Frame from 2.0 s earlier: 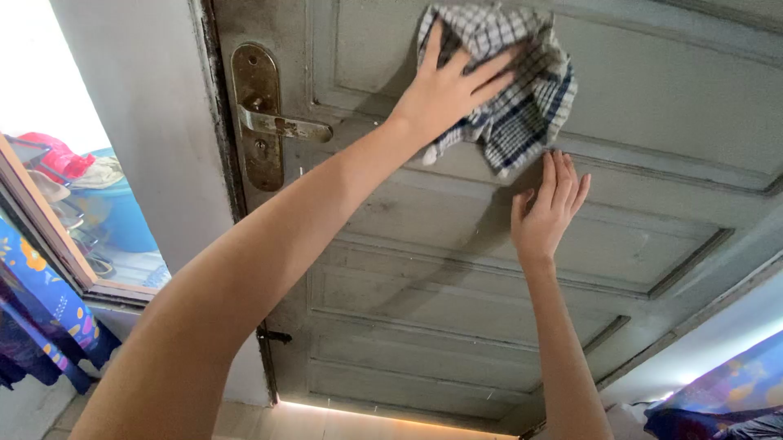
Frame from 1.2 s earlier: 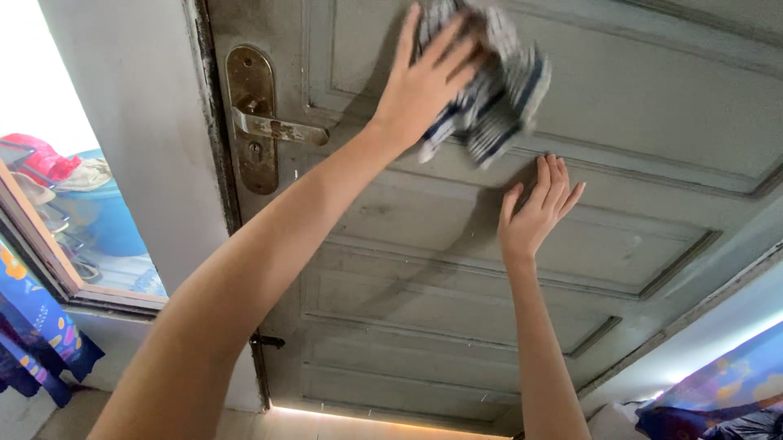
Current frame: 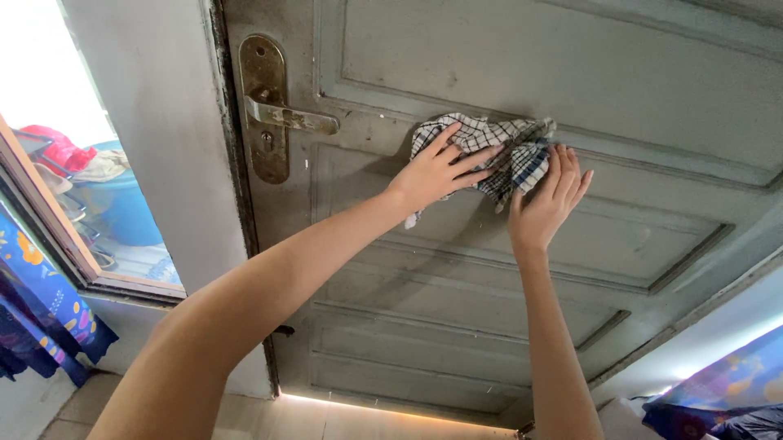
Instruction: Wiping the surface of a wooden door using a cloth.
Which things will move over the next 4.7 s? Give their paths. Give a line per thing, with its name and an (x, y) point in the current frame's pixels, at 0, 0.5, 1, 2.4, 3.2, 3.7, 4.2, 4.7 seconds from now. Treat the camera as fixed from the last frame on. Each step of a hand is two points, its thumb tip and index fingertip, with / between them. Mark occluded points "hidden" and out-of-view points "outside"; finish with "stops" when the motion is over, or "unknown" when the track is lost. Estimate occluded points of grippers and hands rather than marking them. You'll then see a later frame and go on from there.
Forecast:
checkered cloth: (487, 153) (477, 156) (503, 47) (503, 93) (504, 66) (486, 103) (505, 138) (463, 187)
left hand: (446, 176)/(493, 170) (445, 184)/(476, 175) (460, 62)/(505, 30) (452, 113)/(509, 112) (454, 89)/(521, 76) (439, 121)/(500, 117) (471, 151)/(513, 139) (429, 203)/(463, 195)
right hand: (523, 183)/(554, 149) (533, 184)/(552, 146) (534, 178)/(552, 148) (531, 179)/(555, 152) (534, 179)/(556, 150) (531, 185)/(558, 152) (529, 180)/(563, 157) (545, 180)/(561, 151)

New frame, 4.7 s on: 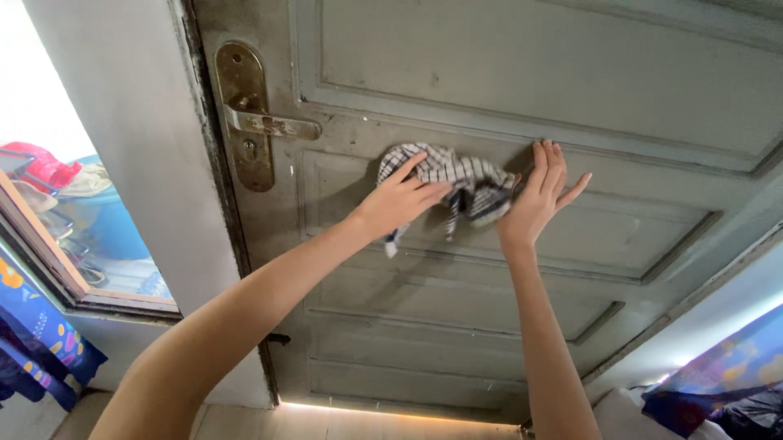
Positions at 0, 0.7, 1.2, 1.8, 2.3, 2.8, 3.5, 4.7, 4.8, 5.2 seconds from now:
checkered cloth: (447, 183) (479, 143) (486, 73) (453, 150) (480, 120) (480, 113) (468, 157) (479, 72) (476, 90) (488, 54)
left hand: (414, 201)/(448, 191) (442, 161)/(474, 144) (454, 95)/(488, 64) (426, 171)/(461, 150) (447, 133)/(483, 127) (446, 123)/(490, 104) (440, 172)/(469, 167) (440, 88)/(486, 68) (441, 100)/(486, 87) (453, 77)/(499, 56)
right hand: (527, 172)/(541, 143) (507, 181)/(540, 147) (515, 179)/(534, 144) (505, 185)/(530, 145) (509, 180)/(529, 159) (508, 178)/(530, 157) (524, 179)/(537, 148) (532, 195)/(535, 147) stops

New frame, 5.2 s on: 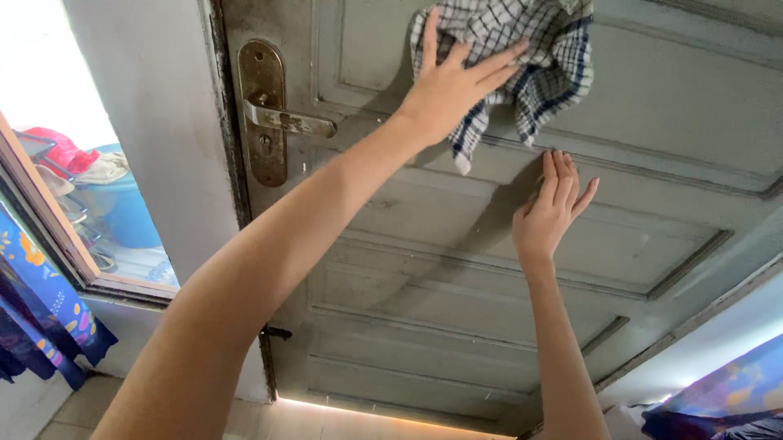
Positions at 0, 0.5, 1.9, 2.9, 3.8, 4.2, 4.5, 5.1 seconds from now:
checkered cloth: (508, 59) (486, 178) (491, 155) (460, 159) (501, 168) (522, 178) (476, 171) (475, 169)
left hand: (472, 79)/(519, 61) (452, 182)/(489, 186) (389, 172)/(399, 122) (327, 153)/(328, 95) (329, 147)/(327, 99) stops
right hand: (543, 203)/(549, 155) (521, 185)/(550, 154) (479, 183)/(486, 153) (455, 184)/(451, 141) (493, 190)/(509, 159) (498, 197)/(515, 169) (467, 196)/(471, 163) (461, 194)/(462, 164)

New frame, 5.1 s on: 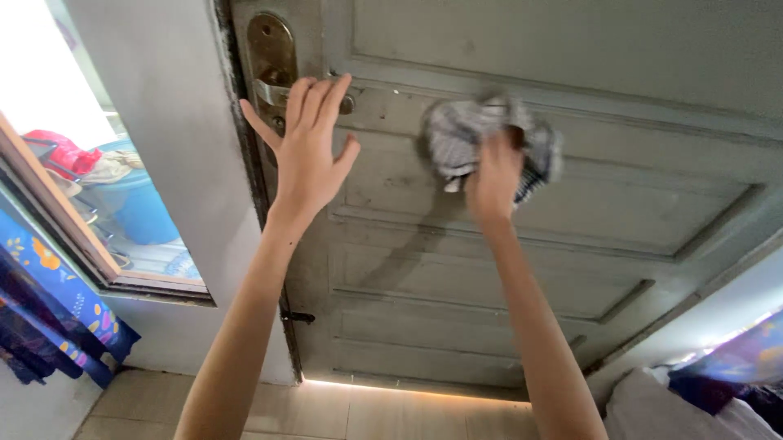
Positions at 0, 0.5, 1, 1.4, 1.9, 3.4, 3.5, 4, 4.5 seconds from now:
checkered cloth: (492, 147) (479, 153) (467, 153) (477, 148) (484, 142) (503, 155) (499, 156) (522, 146) (486, 155)
right hand: (478, 174)/(479, 143) (468, 177)/(466, 150) (459, 174)/(455, 153) (468, 169)/(476, 140) (476, 163)/(487, 131) (485, 179)/(495, 153) (475, 179)/(492, 153) (501, 160)/(524, 118) (479, 169)/(441, 134)

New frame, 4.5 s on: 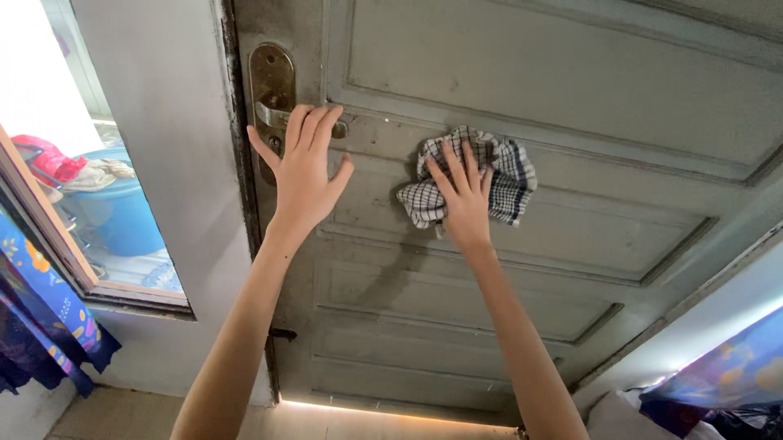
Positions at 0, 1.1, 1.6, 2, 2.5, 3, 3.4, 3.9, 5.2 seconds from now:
checkered cloth: (471, 178) (519, 83) (495, 199) (470, 172) (489, 184) (478, 166) (504, 171) (500, 163) (499, 170)
right hand: (465, 191)/(430, 158) (486, 109)/(529, 38) (486, 219)/(484, 198) (460, 182)/(457, 165) (485, 201)/(482, 182) (476, 193)/(464, 152) (491, 188)/(483, 159) (488, 184)/(482, 152) (489, 190)/(487, 161)

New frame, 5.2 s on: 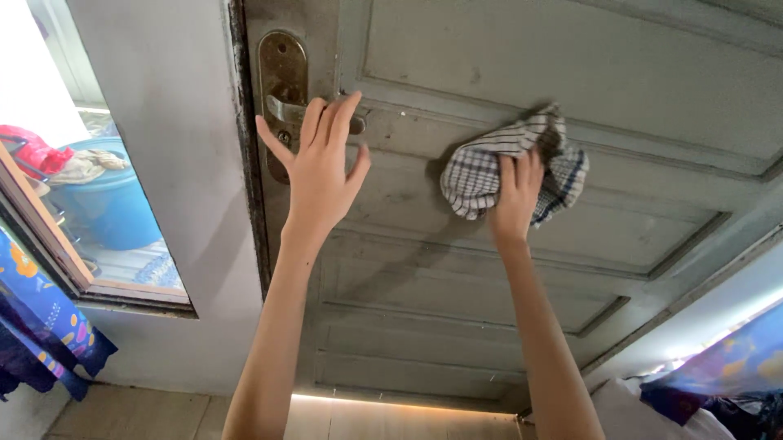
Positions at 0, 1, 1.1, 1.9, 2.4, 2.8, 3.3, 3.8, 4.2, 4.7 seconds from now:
checkered cloth: (515, 166) (465, 185) (465, 185) (486, 158) (451, 187) (494, 140) (528, 123) (495, 142) (517, 129) (473, 184)
left hand: (363, 142)/(355, 94) (377, 163)/(375, 108) (380, 163)/(380, 107) (373, 174)/(382, 114) (371, 172)/(378, 115) (367, 167)/(365, 107) (370, 164)/(361, 99) (371, 164)/(361, 105) (381, 166)/(371, 110) (372, 170)/(361, 103)
right hand: (504, 188)/(504, 157) (446, 203)/(446, 180) (463, 212)/(464, 183) (465, 169)/(489, 144) (433, 201)/(441, 185) (470, 151)/(496, 122) (510, 137)/(522, 102) (500, 156)/(496, 132) (503, 130)/(517, 85) (474, 198)/(454, 177)

